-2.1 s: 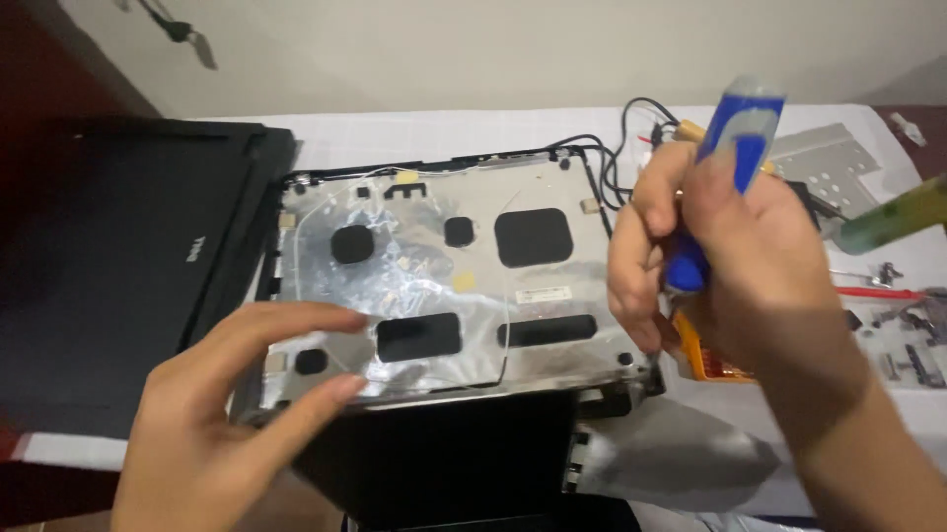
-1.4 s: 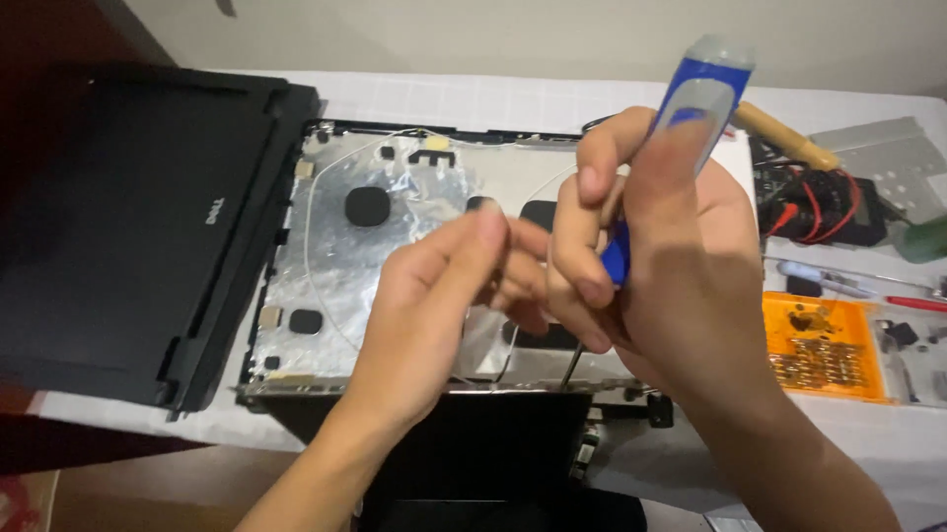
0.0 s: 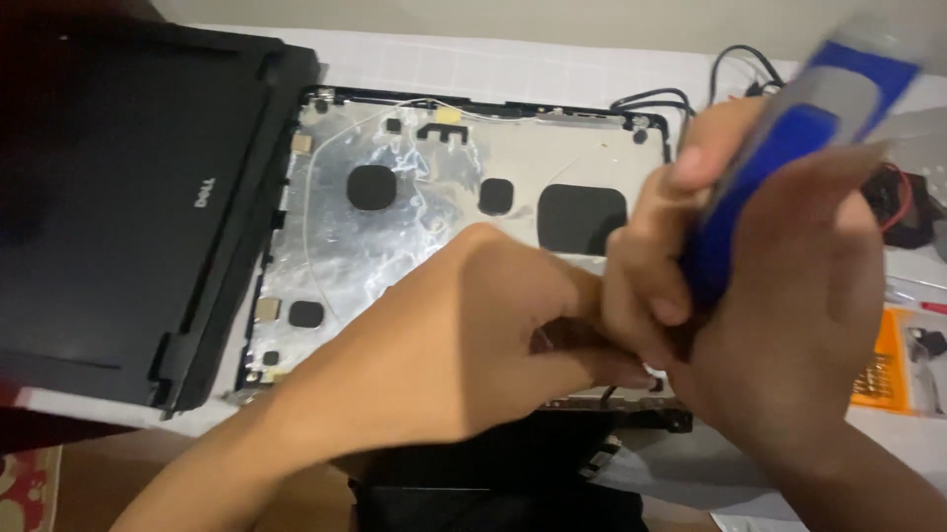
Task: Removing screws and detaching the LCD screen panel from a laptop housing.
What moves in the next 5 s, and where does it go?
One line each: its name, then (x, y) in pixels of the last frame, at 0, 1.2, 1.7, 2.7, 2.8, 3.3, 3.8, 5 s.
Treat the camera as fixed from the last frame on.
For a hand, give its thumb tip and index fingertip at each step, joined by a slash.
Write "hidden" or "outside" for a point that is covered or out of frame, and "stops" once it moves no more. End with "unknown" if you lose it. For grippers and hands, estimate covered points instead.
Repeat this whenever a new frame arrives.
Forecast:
blue and grey screwdriver: (747, 199) (776, 223) (754, 220) (752, 275) (734, 276) (793, 310) (794, 306) (674, 268)
black LCD screen panel: (473, 455) (521, 466) (533, 462) (565, 460) (569, 460) (525, 465) (507, 476) (499, 474)
thin metal bracket strip: (570, 405) (314, 401) (324, 391) (361, 388) (354, 389) (358, 397) (365, 397) (365, 390)
left hand: (642, 374)/(623, 401) (621, 381)/(607, 382) (634, 382)/(631, 375) (695, 397)/(683, 382) (695, 396)/(683, 377) (697, 416)/(700, 402) (707, 438)/(693, 415) (681, 406)/(676, 384)
right hand: (817, 160)/(672, 199) (815, 193)/(718, 169) (770, 204)/(692, 173) (704, 368)/(704, 254) (688, 349)/(684, 260) (702, 396)/(725, 301) (713, 366)/(699, 298) (672, 418)/(664, 380)

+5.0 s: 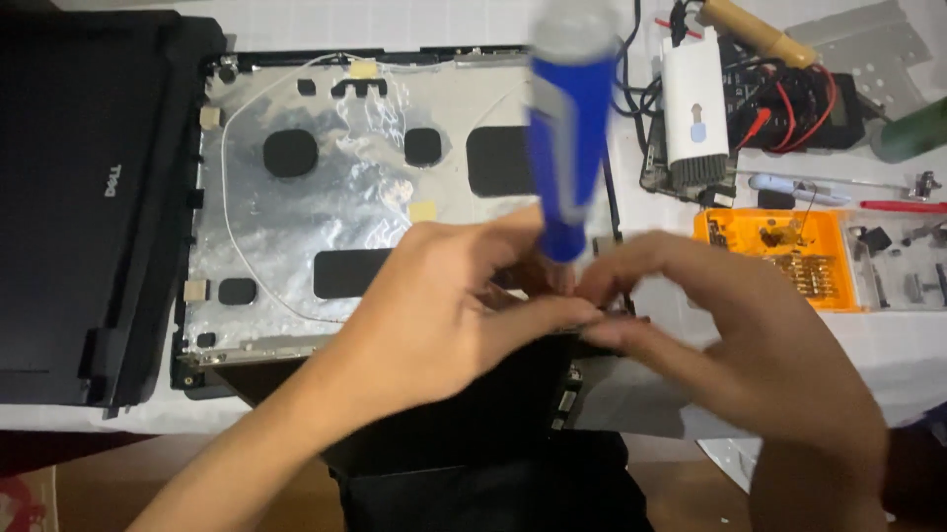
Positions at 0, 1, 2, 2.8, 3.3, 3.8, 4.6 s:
blue and grey screwdriver: (567, 177) (532, 183) (447, 138) (292, 161) (268, 172) (235, 167) (393, 164)
black LCD screen panel: (436, 418) (448, 397) (441, 405) (426, 405) stops
thin metal bracket strip: (281, 352) (291, 350) (492, 334) (410, 340) (451, 335) stops
left hand: (588, 316)/(585, 297) (609, 309)/(570, 288) (557, 256)/(512, 274) (401, 235)/(344, 277) (393, 244)/(343, 276) (391, 237)/(341, 252) (458, 276)/(488, 205)
right hand: (591, 334)/(583, 299) (577, 350)/(561, 339) (578, 337)/(577, 343) (567, 334)/(557, 336) (729, 252)/(687, 257) (769, 222)/(736, 219) (402, 236)/(375, 183)

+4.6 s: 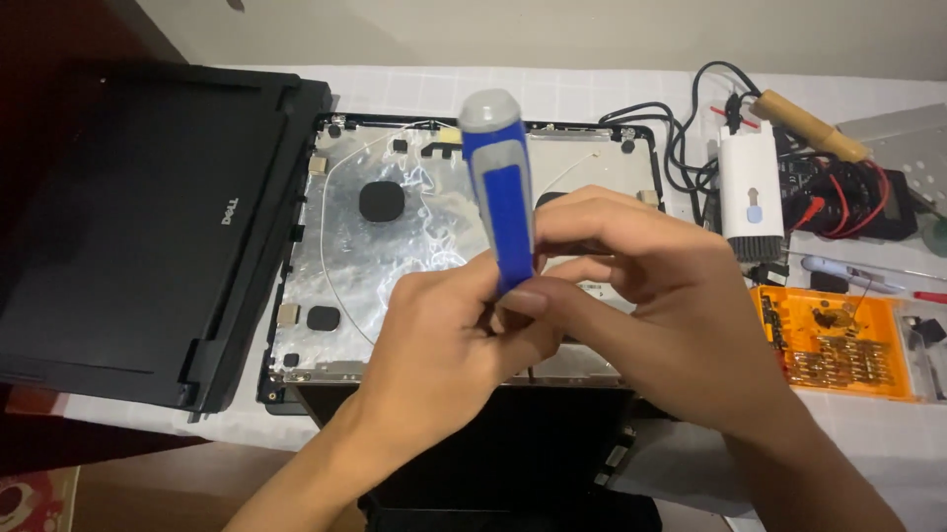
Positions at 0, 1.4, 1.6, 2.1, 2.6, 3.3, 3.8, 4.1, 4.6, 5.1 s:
blue and grey screwdriver: (507, 229) (598, 238) (572, 236) (510, 246) (519, 218) (516, 236) (477, 244) (371, 192) (276, 222) (375, 199)
black LCD screen panel: (488, 451) (482, 450) (483, 450) (490, 455) (477, 447) (472, 448) (467, 443) (472, 440) (493, 439) (543, 438)
thin metal bracket strip: (525, 381) (557, 384) (513, 386) (499, 384) (483, 382) (478, 380) (477, 376) (467, 375) (493, 368) (555, 365)
left hand: (544, 327)/(576, 268) (565, 364)/(572, 358) (560, 362)/(488, 359) (586, 376)/(577, 328) (549, 340)/(492, 345) (539, 331)/(556, 317) (549, 332)/(478, 331) (461, 293)/(413, 306) (375, 283)/(346, 286) (450, 268)/(414, 288)
right hand: (520, 291)/(502, 246) (551, 320)/(527, 197) (527, 335)/(506, 199) (499, 321)/(505, 285) (547, 410)/(523, 332) (512, 383)/(523, 395) (516, 376)/(526, 385) (520, 380)/(524, 386) (555, 393)/(574, 403) (652, 398)/(650, 379)

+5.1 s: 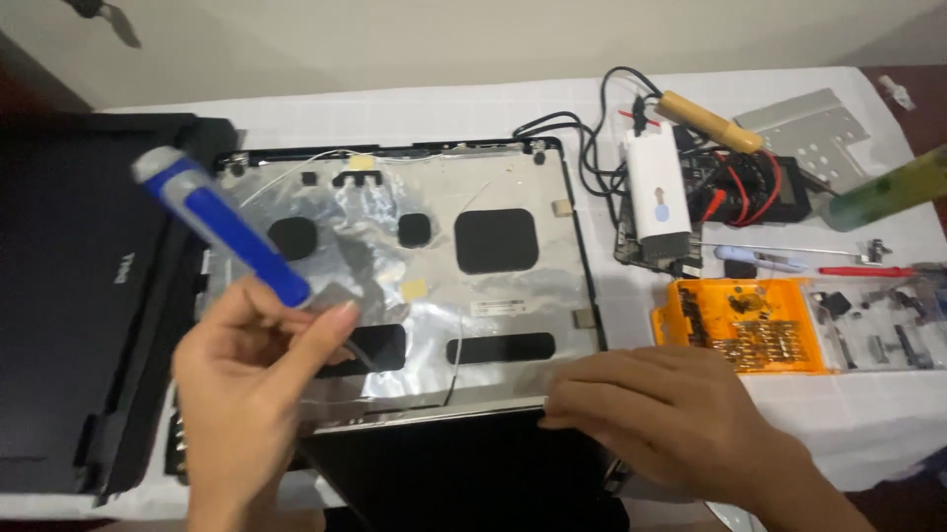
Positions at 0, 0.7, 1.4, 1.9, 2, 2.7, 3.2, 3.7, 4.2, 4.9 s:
blue and grey screwdriver: (252, 251) (162, 273) (147, 286) (199, 279) (202, 279) (226, 287) (218, 298) (210, 292) (165, 305) (159, 315)
black LCD screen panel: (459, 476) (474, 461) (465, 477) (477, 460) stops
thin metal bracket strip: (429, 415) (343, 395) stops
left hand: (348, 311)/(308, 338) (308, 325)/(265, 321) (221, 365)/(243, 355) (243, 369)/(273, 309) (247, 363)/(279, 310) (263, 375)/(287, 346) (243, 379)/(270, 387) (243, 377)/(288, 352) (246, 400)/(252, 373) (269, 400)/(234, 408)
right hand: (559, 420)/(556, 400) (699, 319)/(687, 298) (306, 491)/(272, 446) (176, 325)/(163, 284) (171, 325)/(161, 292) (222, 348)/(193, 276) (191, 366)/(188, 298) (193, 355)/(165, 277) (128, 382)/(129, 278) (173, 418)/(149, 348)

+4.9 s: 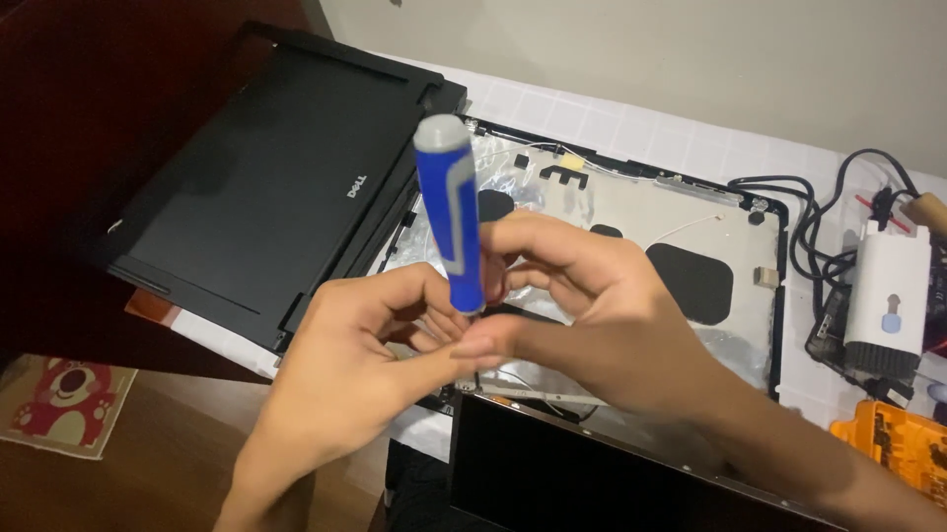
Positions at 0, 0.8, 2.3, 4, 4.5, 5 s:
blue and grey screwdriver: (459, 248) (511, 244) (503, 125) (541, 246) (545, 234) (545, 234)
thin metal bracket strip: (589, 400) (589, 400) (662, 374) (853, 378) (743, 352) (772, 345)
left hand: (501, 355)/(472, 349) (513, 357)/(494, 353) (526, 246)/(519, 249) (460, 315)/(511, 285) (483, 304)/(502, 302) outside
right hand: (460, 341)/(448, 273) (482, 312)/(456, 256) (541, 329)/(523, 329) (641, 301)/(612, 268) (600, 337)/(603, 312) (478, 207)/(482, 191)

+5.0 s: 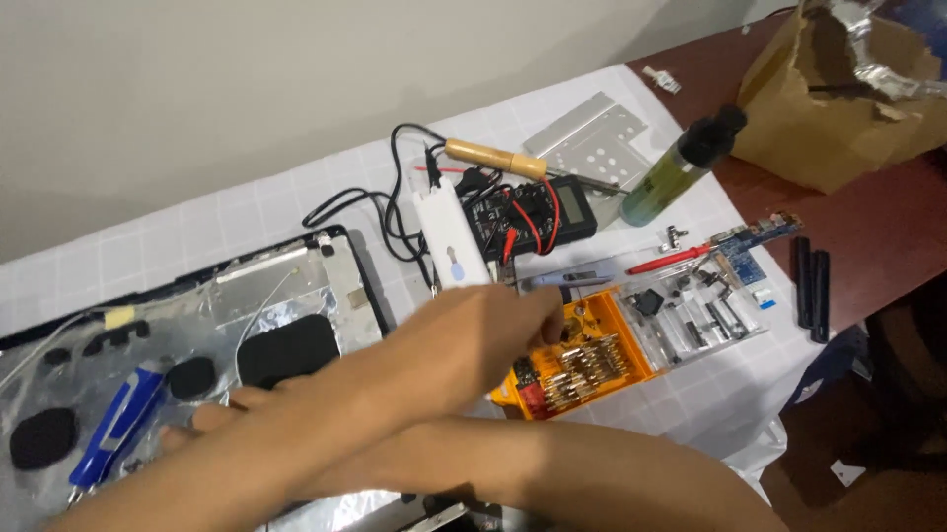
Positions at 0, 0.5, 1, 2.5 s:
black LCD screen panel: outside outside outside (339, 349)
thin metal bracket strip: (373, 368) (352, 366) outside outside
left hand: (510, 334)/(532, 327) (191, 507)/(151, 437) outside outside
right hand: (62, 421)/(59, 398) (189, 462)/(182, 458) outside (235, 224)/(241, 246)

